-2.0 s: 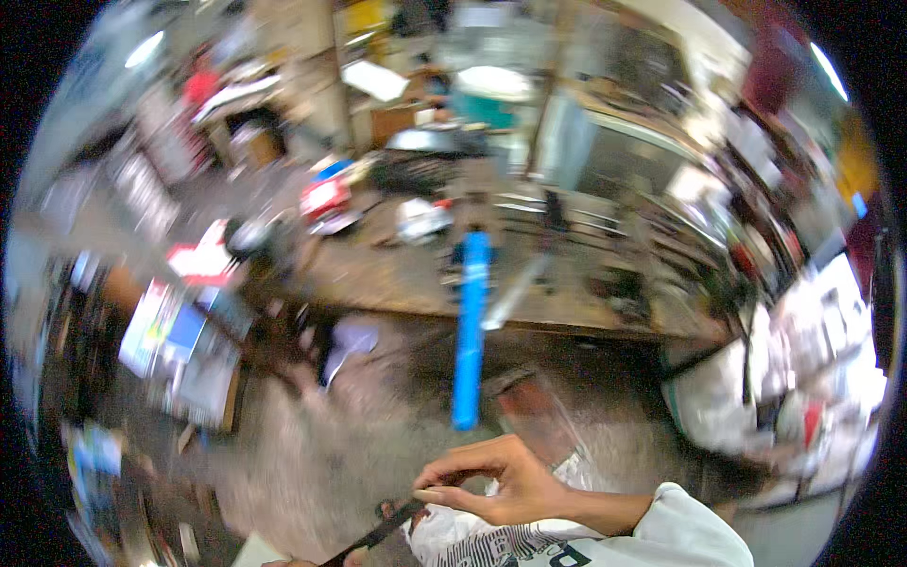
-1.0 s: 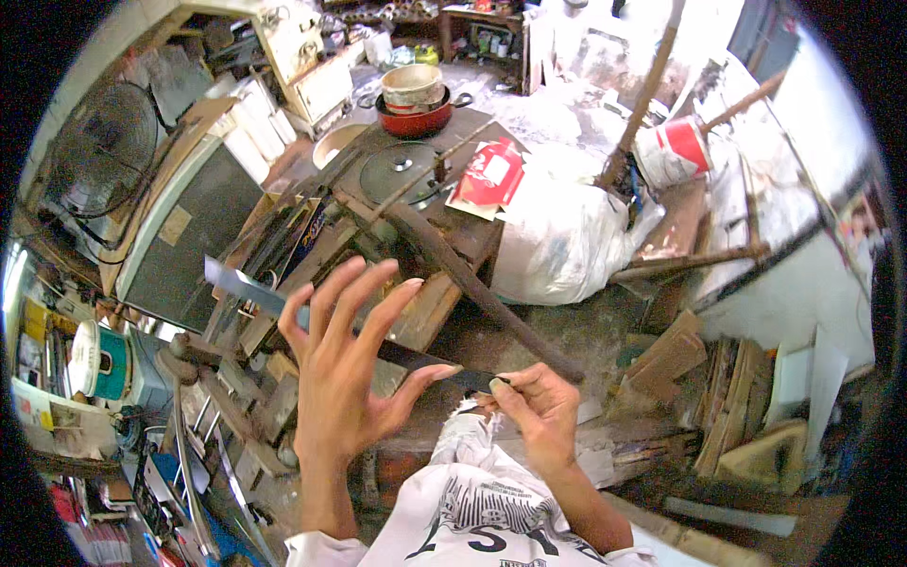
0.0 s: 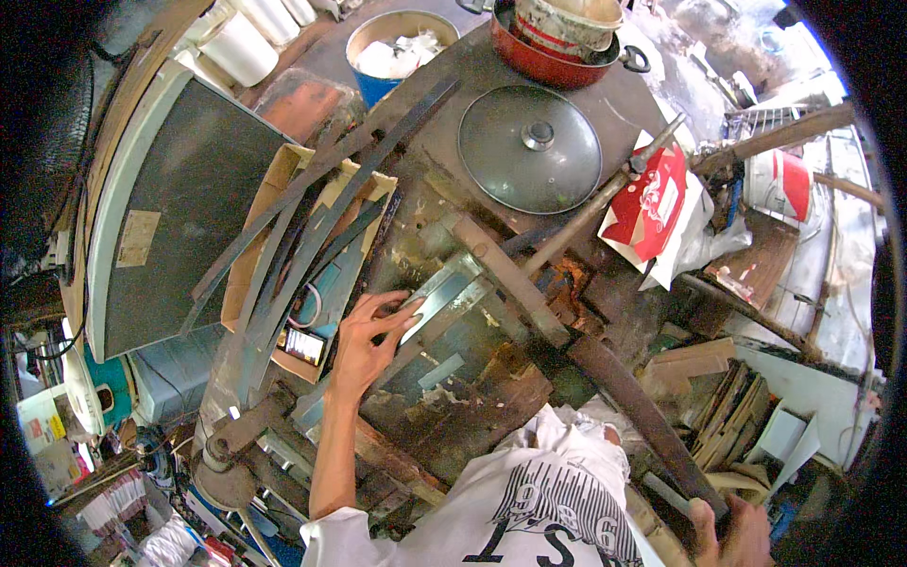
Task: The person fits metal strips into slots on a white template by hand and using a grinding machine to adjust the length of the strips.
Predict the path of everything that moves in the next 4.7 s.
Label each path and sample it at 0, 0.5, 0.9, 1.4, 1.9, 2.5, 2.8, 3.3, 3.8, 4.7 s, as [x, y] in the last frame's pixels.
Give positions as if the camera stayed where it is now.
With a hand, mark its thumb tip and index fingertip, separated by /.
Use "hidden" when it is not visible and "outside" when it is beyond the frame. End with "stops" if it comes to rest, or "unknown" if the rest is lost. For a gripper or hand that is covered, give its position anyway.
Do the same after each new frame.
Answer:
long metal strip: [418, 308] [466, 286] [468, 288] [470, 289] [466, 295] [443, 301] [423, 319] [403, 329] stops
rusty metal shear lever: [645, 421] [645, 422] [646, 422] [643, 422] [636, 425] [607, 418] stops
left hand: [409, 324]/[420, 303] [436, 311]/[451, 284] [432, 315]/[455, 285] [431, 315]/[454, 285] [431, 321]/[453, 291] [418, 314]/[417, 281] [412, 318]/[397, 271] [414, 289]/[369, 253] [561, 535]/[549, 516] outside
right hand: [684, 509]/[703, 501] [693, 503]/[718, 495] [697, 515]/[721, 506] [690, 511]/[716, 498] [686, 510]/[710, 503] [647, 388]/[628, 397] [540, 311]/[523, 293] [604, 301]/[603, 293] [646, 517]/[646, 515] [275, 529]/[275, 516]

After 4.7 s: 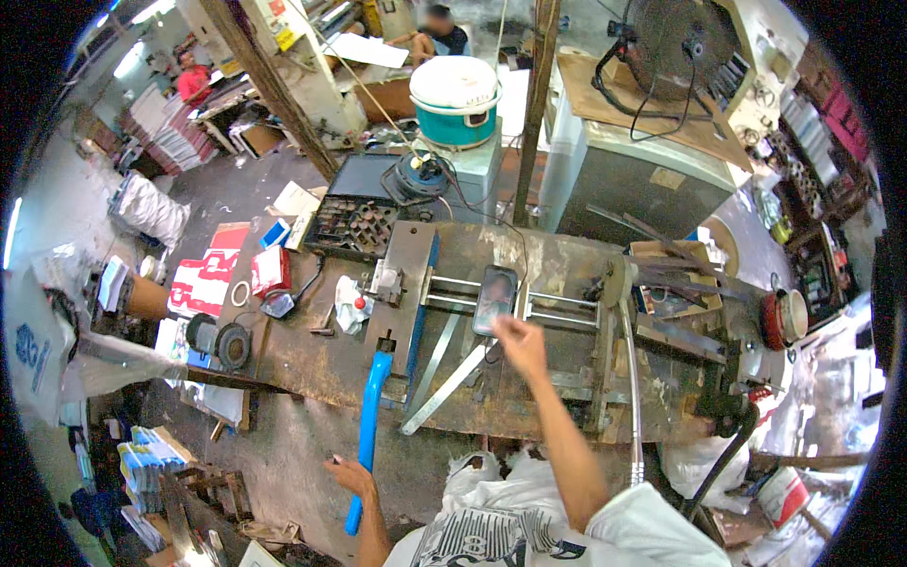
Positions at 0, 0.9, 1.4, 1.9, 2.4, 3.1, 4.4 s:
small metal strip piece: hidden hidden [258, 527] [232, 537] [206, 434] [231, 419] [222, 377]
left hand: [336, 456]/[329, 458] [323, 444]/[319, 447] [262, 536]/[259, 528] [236, 542]/[237, 540] [210, 450]/[204, 437] [234, 386]/[238, 370] [202, 350]/[223, 362]
right hand: [495, 326]/[496, 321] [442, 315]/[442, 313] [261, 531]/[259, 525] [231, 539]/[234, 533] [206, 439]/[211, 431] [231, 419]/[235, 416] [221, 386]/[225, 376]

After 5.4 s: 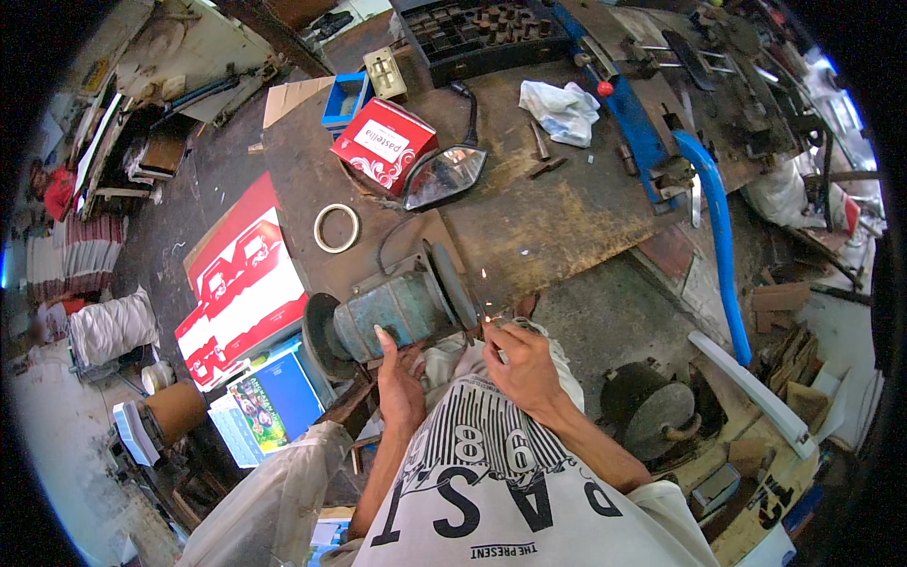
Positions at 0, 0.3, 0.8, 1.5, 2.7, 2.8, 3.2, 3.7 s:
small metal strip piece: [483, 323] [480, 320] [498, 311] [478, 315] [533, 343] [528, 347] [499, 324] [482, 323]
left hand: [380, 335]/[399, 324] [378, 336]/[399, 324] [373, 339]/[400, 330] [374, 339]/[406, 327] [518, 358]/[519, 347] [512, 367]/[514, 352] [470, 384]/[467, 382] [457, 389]/[458, 398]
right hand: [487, 349]/[485, 328] [494, 338]/[490, 316] [516, 316]/[510, 294] [499, 334]/[488, 312] [543, 361]/[535, 345] [545, 350]/[535, 339] [515, 337]/[515, 316] [489, 350]/[488, 320]

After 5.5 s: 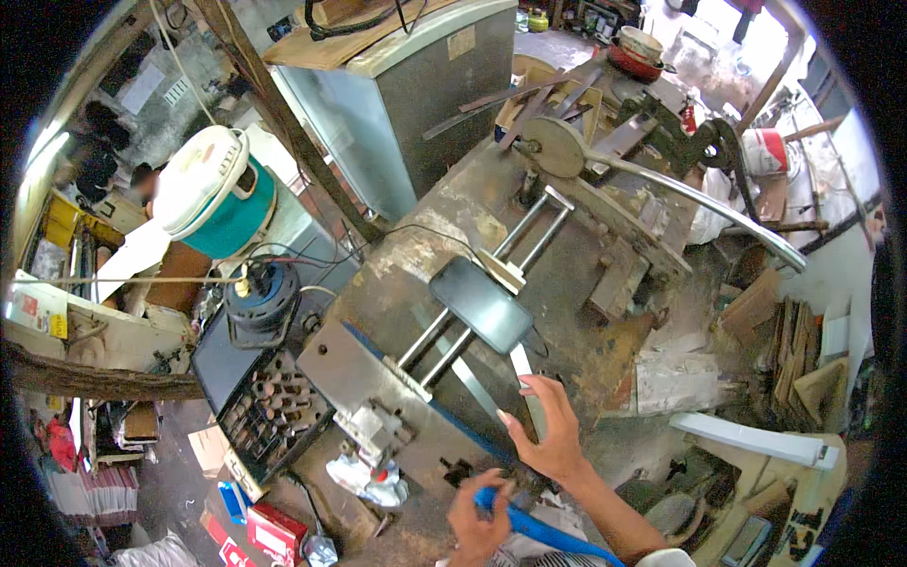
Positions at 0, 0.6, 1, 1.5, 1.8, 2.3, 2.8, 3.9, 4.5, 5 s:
small metal strip piece: hidden hidden [614, 536] outside outside outside outside outside outside outside
left hand: [509, 486]/[493, 472] [510, 443]/[491, 425] outside outside outside outside outside outside outside outside
right hand: [509, 418]/[524, 380] [576, 503]/[576, 485] outside outside outside outside outside outside outside outside

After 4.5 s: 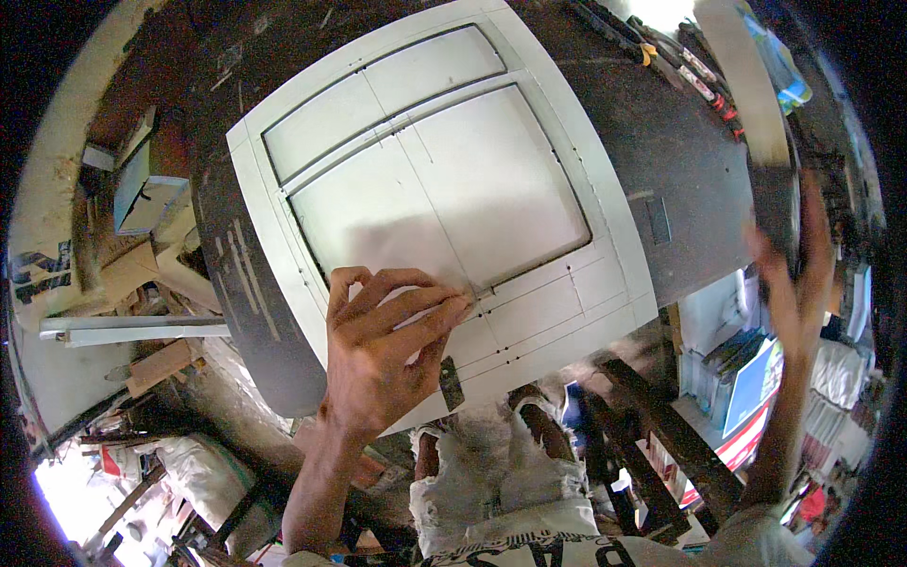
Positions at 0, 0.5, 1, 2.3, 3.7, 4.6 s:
small metal strip piece: [479, 295] [493, 299] hidden [525, 299] stops
white slotted template board: [429, 196] [429, 196] [429, 196] [435, 183] [492, 126] [499, 100]
white mallet with black taped handle: [765, 156] [599, 352] [547, 364] [720, 208] [697, 123] [697, 123]
black and yellow cutting pliers: [618, 31] [618, 31] [618, 31] [618, 31] [736, 231] [614, 93]
left hand: [443, 317]/[462, 301] [447, 335]/[479, 302] [384, 390]/[335, 354] [478, 346]/[465, 312] [547, 301]/[522, 208] [465, 395]/[444, 338]
right hand: [751, 230]/[788, 163] [594, 427]/[658, 345] [547, 437]/[592, 373] [720, 267]/[746, 218] [788, 271]/[783, 208] [665, 130]/[671, 111]

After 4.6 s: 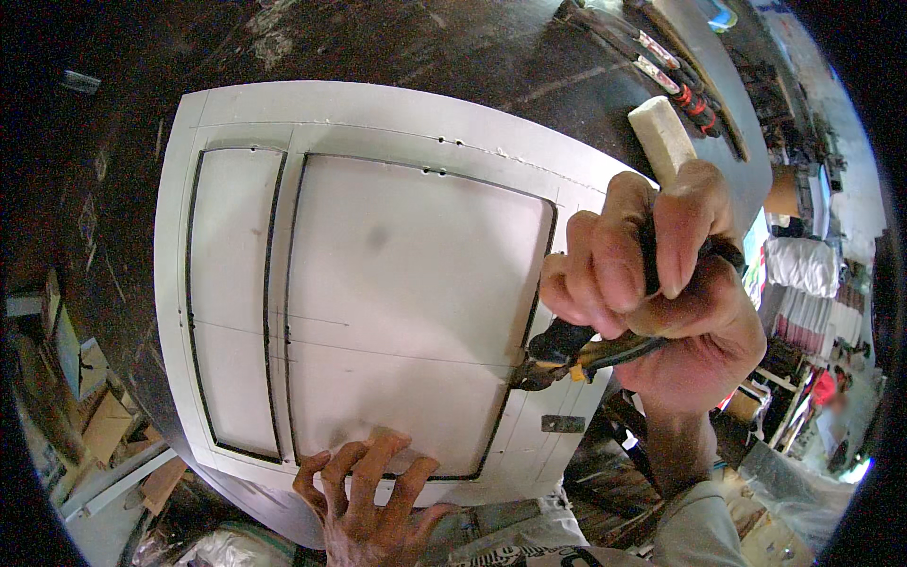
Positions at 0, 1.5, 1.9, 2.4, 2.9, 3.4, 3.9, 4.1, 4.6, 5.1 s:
white slotted template board: [390, 291] [390, 291] [390, 291] [403, 313] [282, 383] [304, 473] [294, 512] stops
black and yellow cutting pliers: [595, 347] [566, 414] [698, 379] [686, 355] [508, 476] outside outside outside outside [620, 498]
left hand: [458, 500]/[421, 466] [459, 513]/[404, 472] [492, 429]/[472, 363] [529, 429]/[435, 380] [520, 470]/[448, 392] [480, 491]/[338, 533] [480, 489]/[355, 514] stops
right hand: [656, 290]/[670, 255] [765, 420]/[710, 418] [697, 381]/[620, 225] [656, 387]/[620, 291] [876, 274]/[391, 58] [414, 552]/[232, 431] [364, 537]/[260, 468] [356, 544]/[255, 475] [318, 527]/[301, 499] [608, 449]/[543, 345]

